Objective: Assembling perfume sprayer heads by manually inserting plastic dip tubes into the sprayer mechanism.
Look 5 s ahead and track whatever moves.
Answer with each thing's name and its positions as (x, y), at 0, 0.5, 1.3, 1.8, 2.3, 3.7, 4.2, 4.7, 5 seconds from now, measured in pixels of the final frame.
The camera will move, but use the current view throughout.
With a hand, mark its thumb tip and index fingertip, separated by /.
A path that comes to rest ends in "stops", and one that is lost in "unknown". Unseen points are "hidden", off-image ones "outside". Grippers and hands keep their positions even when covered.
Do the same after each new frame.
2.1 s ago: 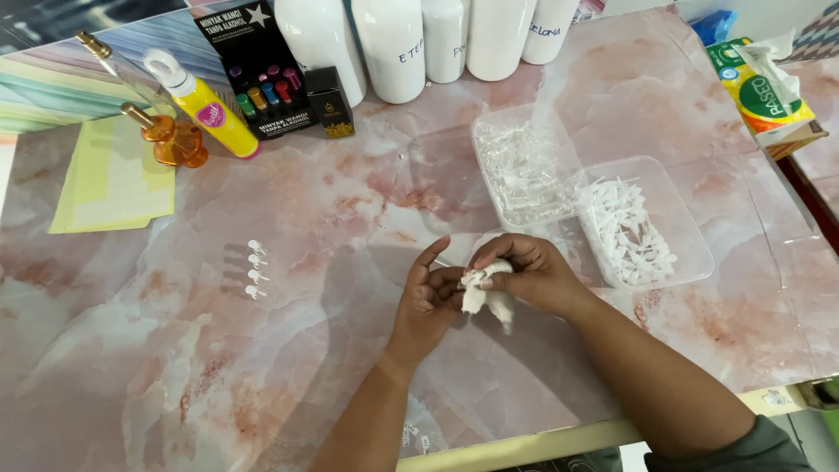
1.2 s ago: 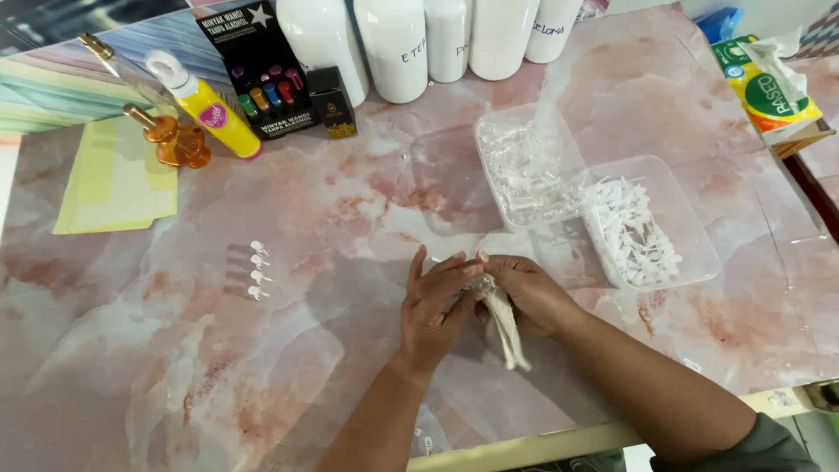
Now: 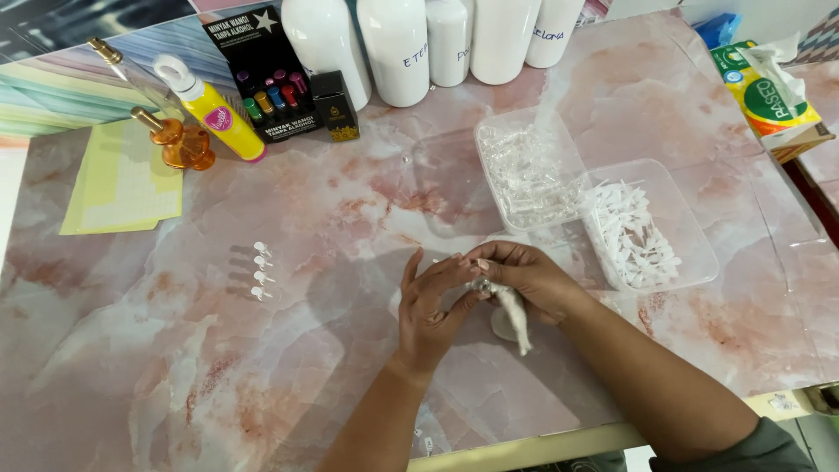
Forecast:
cream wiping cloth: (511, 311) (508, 293) (481, 268) (490, 265) (530, 265) stops
small clear vial: (480, 285) (474, 279) (451, 264) (451, 279) (436, 276) hidden hidden (452, 267) (452, 267)
left hand: (485, 287)/(472, 268) (482, 285)/(464, 261) (461, 279)/(440, 235) (463, 290)/(447, 254) (455, 278)/(443, 243) (441, 282)/(427, 231) (658, 209)/(620, 180) (690, 201)/(639, 198) (688, 199)/(641, 194)
right hand: (476, 264)/(469, 255) (480, 259)/(481, 245) (465, 274)/(461, 259) (464, 273)/(461, 260) (468, 279)/(455, 264) (461, 272)/(450, 247) (634, 209)/(634, 189) (621, 244)/(622, 249) (631, 242)/(634, 248)

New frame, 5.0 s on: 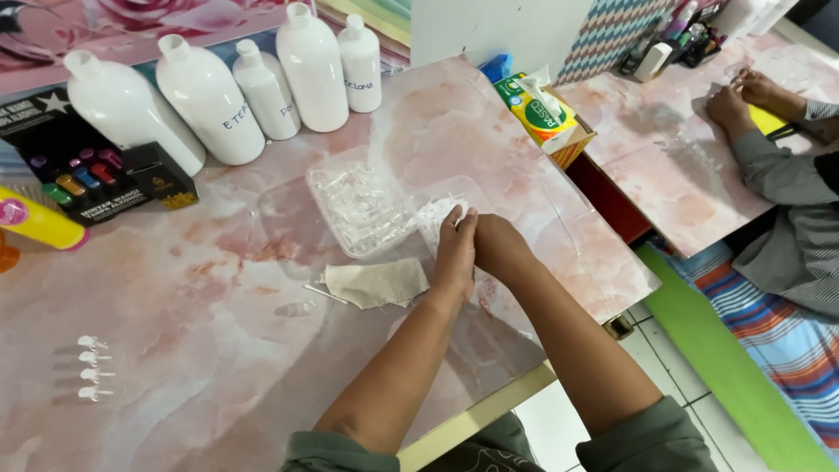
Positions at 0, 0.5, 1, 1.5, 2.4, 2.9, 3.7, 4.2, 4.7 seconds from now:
white plastic cap with stem: hidden hidden hidden (329, 273) (325, 305) (305, 299) (309, 288) stops
left hand: (474, 206)/(454, 207) (445, 219)/(440, 208) (311, 297)/(296, 260) (329, 324)/(281, 281) (320, 311)/(308, 299) (312, 312)/(304, 296) (299, 299)/(293, 279) (298, 301)/(294, 281) (304, 305)/(301, 285)
right hand: (478, 245)/(480, 250) (455, 229)/(455, 229) (311, 268)/(304, 268) (330, 267)/(325, 264) (313, 299)/(297, 298) (315, 296)/(301, 290) (313, 284)/(305, 275) (316, 288)/(310, 280) (313, 287)/(320, 294)

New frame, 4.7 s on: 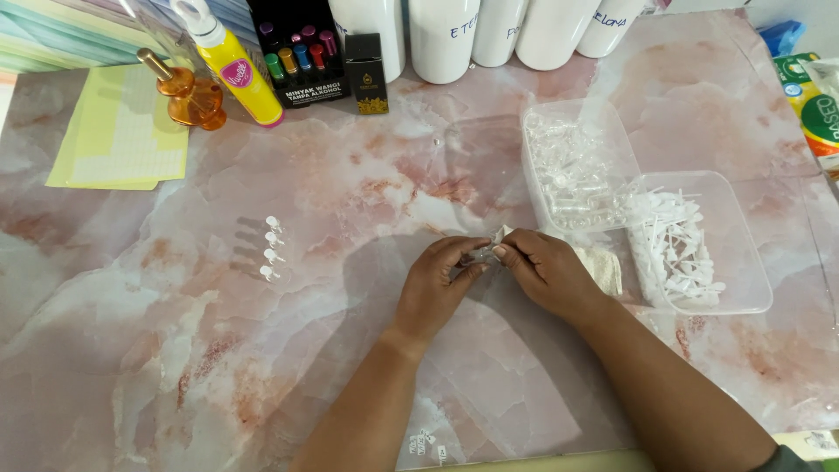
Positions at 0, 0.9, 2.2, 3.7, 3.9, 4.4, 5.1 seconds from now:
small clear vial: (477, 254) (475, 255) (471, 255) (475, 255) (480, 253) (477, 252) (268, 296)
white plastic cap with stem: (498, 248) (494, 247) (488, 250) (482, 238) (485, 240) (481, 240) (261, 277)
left hand: (487, 262)/(488, 238) (487, 262)/(487, 241) (483, 262)/(482, 245) (490, 264)/(475, 238) (488, 261)/(472, 241) (476, 254)/(471, 238) (269, 310)/(258, 286)
right hand: (500, 244)/(501, 254) (498, 254)/(497, 254) (499, 250)/(499, 245) (496, 256)/(498, 234) (487, 257)/(488, 234) (484, 252)/(485, 234) (276, 301)/(264, 259)

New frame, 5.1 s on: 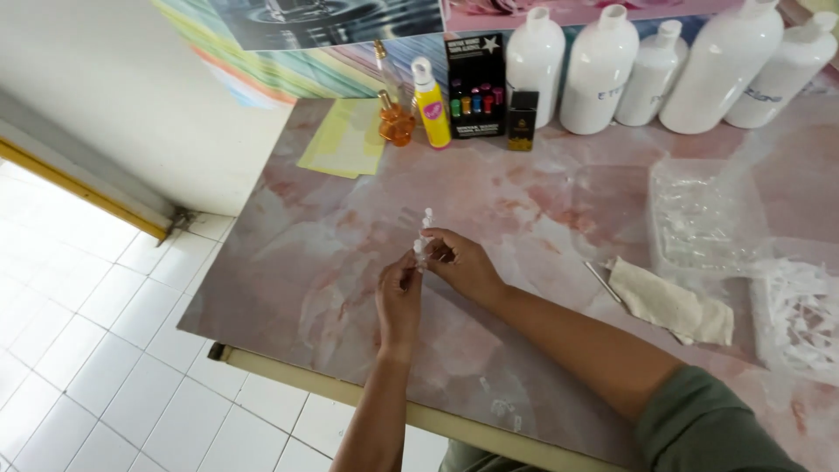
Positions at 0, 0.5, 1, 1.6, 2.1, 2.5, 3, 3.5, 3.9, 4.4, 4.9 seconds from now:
left hand: (417, 269)/(415, 251) (413, 275)/(378, 247) (412, 273)/(367, 249) (411, 272)/(368, 247) (413, 275)/(371, 248) (479, 270)/(456, 245) (628, 304)/(647, 286) (628, 304)/(647, 289) (632, 306)/(646, 291) (664, 295)/(685, 283) (729, 241)/(714, 204)
right hand: (423, 264)/(423, 234) (425, 270)/(422, 235) (425, 270)/(421, 238) (426, 269)/(423, 237) (429, 266)/(427, 236) (485, 252)/(477, 236) (623, 306)/(626, 299) (623, 307)/(621, 297) (624, 307)/(623, 296) (644, 297)/(643, 286) (740, 233)/(745, 214)

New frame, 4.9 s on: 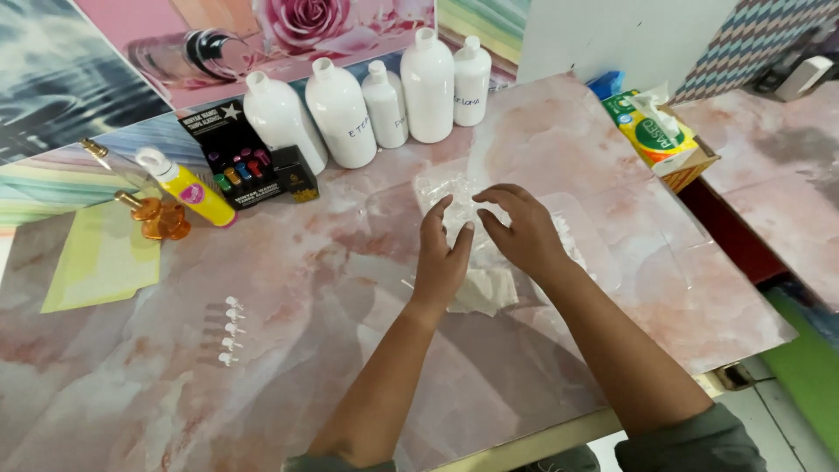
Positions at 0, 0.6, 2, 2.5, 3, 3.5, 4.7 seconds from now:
left hand: (469, 227)/(451, 200) (488, 213)/(454, 194) (388, 296)/(378, 274) (384, 288)/(381, 276) (378, 286)/(382, 276) (388, 291)/(393, 285) (405, 303)/(397, 284)
right hand: (481, 214)/(476, 199) (465, 230)/(463, 212) (415, 293)/(411, 282) (415, 296)/(419, 289) (425, 282)/(421, 278) (426, 286)/(423, 283) (422, 289)/(419, 285)

